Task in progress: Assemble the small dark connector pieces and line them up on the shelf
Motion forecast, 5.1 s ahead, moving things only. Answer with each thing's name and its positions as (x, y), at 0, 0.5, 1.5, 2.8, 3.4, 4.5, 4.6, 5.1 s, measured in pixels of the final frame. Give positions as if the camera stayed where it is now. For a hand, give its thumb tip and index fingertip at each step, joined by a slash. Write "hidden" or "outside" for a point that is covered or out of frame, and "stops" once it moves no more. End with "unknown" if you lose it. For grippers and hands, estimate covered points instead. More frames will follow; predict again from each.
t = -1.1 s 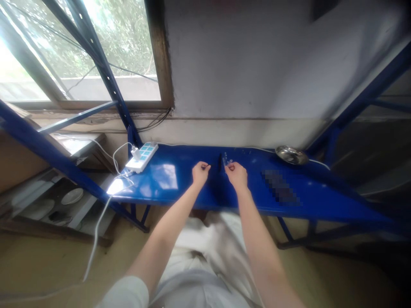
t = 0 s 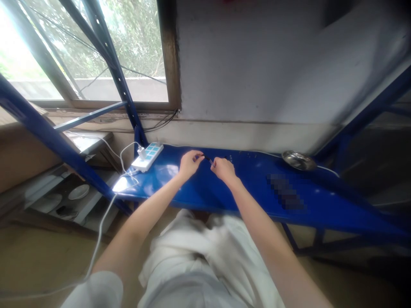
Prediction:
dark connector cap: (200, 158) (205, 160) (187, 161) hidden (187, 161) stops
metal-tipped connector piece: (211, 163) (209, 163) (187, 164) hidden (187, 165) stops
dark connector cap: (226, 169) (226, 169) (226, 169) (226, 169) (225, 169) (206, 165) (205, 165) (207, 168)
metal-tipped connector piece: (232, 170) (232, 170) (232, 170) (232, 170) (232, 172) (217, 169) (215, 169) (211, 171)
left hand: (202, 157)/(203, 155) (206, 160)/(207, 158) (186, 162)/(188, 160) (195, 159)/(197, 153) (222, 175)/(226, 169) (208, 166)/(208, 165) (207, 165)/(207, 164) (209, 170)/(209, 170)
right hand: (214, 166)/(215, 167) (210, 165)/(210, 166) (210, 173)/(209, 173) (237, 166)/(236, 165) (231, 175)/(234, 173) (217, 171)/(218, 176) (216, 171)/(217, 176) (212, 172)/(213, 176)

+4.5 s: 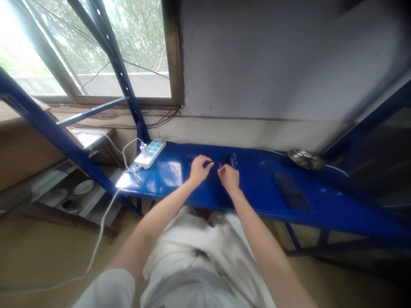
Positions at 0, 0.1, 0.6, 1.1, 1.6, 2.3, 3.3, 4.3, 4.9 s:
dark connector cap: (209, 163) (208, 163) (210, 166) (195, 157) stops
metal-tipped connector piece: (220, 167) (218, 167) (214, 168) (196, 160) stops
dark connector cap: (229, 164) (229, 164) (229, 164) (229, 164) (229, 164) (229, 164) (228, 165) (212, 162) (215, 165)
metal-tipped connector piece: (235, 165) (235, 165) (235, 165) (235, 165) (235, 165) (235, 165) (235, 168) (220, 166) (217, 168)
left hand: (212, 163)/(211, 163) (210, 163)/(210, 162) (213, 168)/(212, 167) (195, 155)/(196, 156) (192, 157)/(193, 157) (194, 159)/(193, 157) (225, 168)/(228, 167) (214, 164)/(215, 163) (215, 168)/(217, 167)
right hand: (220, 169)/(221, 174) (219, 169)/(220, 174) (215, 170)/(216, 174) (214, 169)/(212, 167) (215, 172)/(212, 169) (215, 173)/(212, 170) (232, 169)/(235, 170) (221, 166)/(220, 170) (216, 169)/(216, 170)

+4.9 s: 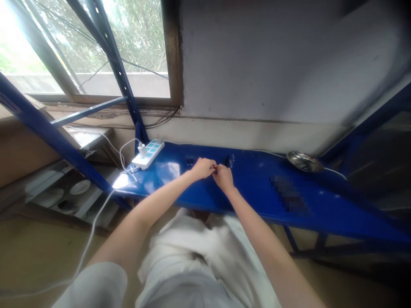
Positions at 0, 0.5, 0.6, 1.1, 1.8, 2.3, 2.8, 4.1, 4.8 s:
dark connector cap: (213, 167) (208, 162) (204, 161) (196, 160) stops
metal-tipped connector piece: (216, 169) (207, 165) (203, 164) (196, 163) stops
dark connector cap: (227, 163) (227, 163) (227, 163) (227, 163) (227, 163) (227, 163) (227, 163) (224, 161) (217, 169)
metal-tipped connector piece: (233, 162) (233, 162) (233, 162) (233, 162) (233, 162) (233, 162) (232, 164) (230, 165) (221, 171)
left hand: (214, 169)/(215, 169) (194, 167)/(194, 172) (192, 168)/(193, 172) (191, 169)/(192, 173) (193, 170)/(194, 175) (199, 172)/(199, 179) (224, 172)/(228, 161) (225, 160)/(225, 160) (220, 169)/(222, 168)
right hand: (214, 170)/(214, 172) (205, 166)/(207, 167) (202, 165)/(203, 166) (196, 165)/(196, 165) (205, 168)/(205, 168) (234, 173)/(232, 174) (232, 169)/(233, 167) (230, 168)/(229, 168) (219, 171)/(220, 173)

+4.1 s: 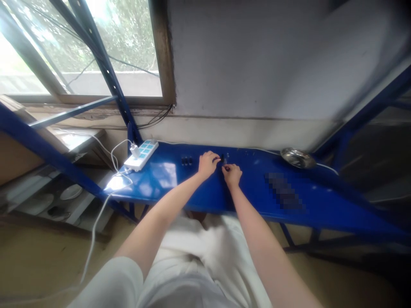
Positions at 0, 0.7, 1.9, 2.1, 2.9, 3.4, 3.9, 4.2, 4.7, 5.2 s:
dark connector cap: (218, 160) (211, 169) (197, 160) stops
metal-tipped connector piece: (225, 164) (215, 171) (197, 164) stops
dark connector cap: (223, 158) (223, 158) (223, 158) (223, 158) (223, 158) (222, 160) (220, 159) (218, 161) (211, 156) (206, 155)
metal-tipped connector piece: (227, 158) (227, 158) (227, 158) (227, 158) (227, 158) (226, 161) (225, 161) (224, 164) (219, 162) (216, 162)
left hand: (219, 159)/(219, 159) (213, 168)/(216, 167) (178, 172)/(181, 175) (180, 172)/(182, 174) (220, 166)/(221, 156) (219, 165)/(224, 159) (220, 161)/(221, 162) (219, 160)/(220, 161) (213, 156)/(214, 157) (209, 156)/(210, 157)
right hand: (224, 167)/(224, 167) (213, 171)/(214, 173) (197, 165)/(197, 164) (197, 165)/(197, 163) (228, 167)/(227, 165) (224, 164)/(227, 163) (226, 163)/(226, 163) (225, 166)/(225, 167) (219, 166)/(219, 167) (216, 165)/(216, 167)

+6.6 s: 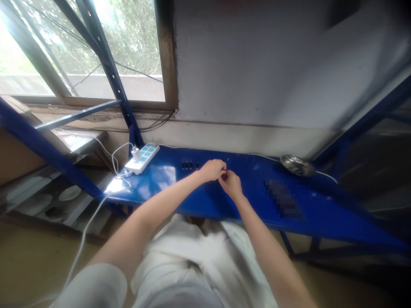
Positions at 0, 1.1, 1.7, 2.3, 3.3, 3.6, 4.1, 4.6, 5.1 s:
dark connector cap: (223, 170) (203, 166) stops
metal-tipped connector piece: (225, 174) (203, 169) stops
dark connector cap: (223, 161) (223, 161) (223, 161) (223, 162) (214, 173) (211, 176) (205, 172) (206, 172) (211, 177)
metal-tipped connector piece: (227, 160) (227, 160) (227, 160) (226, 162) (217, 174) (214, 176) (213, 172) (213, 173) (213, 178)
left hand: (224, 171)/(226, 172) (187, 172)/(191, 176) (193, 175)/(195, 181) (196, 178)/(198, 183) (211, 178)/(216, 167) (208, 177)/(212, 172) (205, 175)/(207, 171) (205, 175)/(207, 171) (210, 179)/(211, 177)
right hand: (221, 175)/(222, 178) (203, 171)/(203, 170) (228, 170)/(230, 169) (221, 165)/(224, 164) (218, 175)/(217, 174) (214, 175)/(211, 176) (215, 174)/(214, 174) (217, 174)/(214, 172) (216, 176)/(214, 170)

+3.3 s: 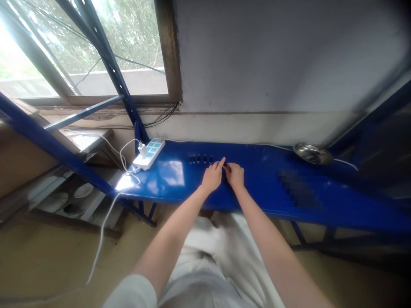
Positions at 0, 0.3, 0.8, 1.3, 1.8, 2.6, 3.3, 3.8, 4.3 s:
dark connector cap: (224, 165) (221, 168) (214, 165) (215, 165) (220, 170) (217, 159) stops
metal-tipped connector piece: (227, 166) (223, 168) (222, 165) (223, 166) (223, 170) (217, 162) stops
left hand: (220, 171)/(225, 159) (217, 170)/(221, 165) (214, 168)/(216, 164) (214, 168)/(216, 163) (219, 171)/(220, 170) (212, 168)/(213, 166) (212, 168)/(213, 173) stops
right hand: (227, 167)/(226, 167) (223, 168)/(220, 169) (224, 166)/(222, 166) (226, 166)/(223, 164) (225, 169)/(222, 162) (215, 162)/(217, 163) (226, 167)/(226, 163) (227, 167)/(225, 168) (221, 169)/(220, 168)

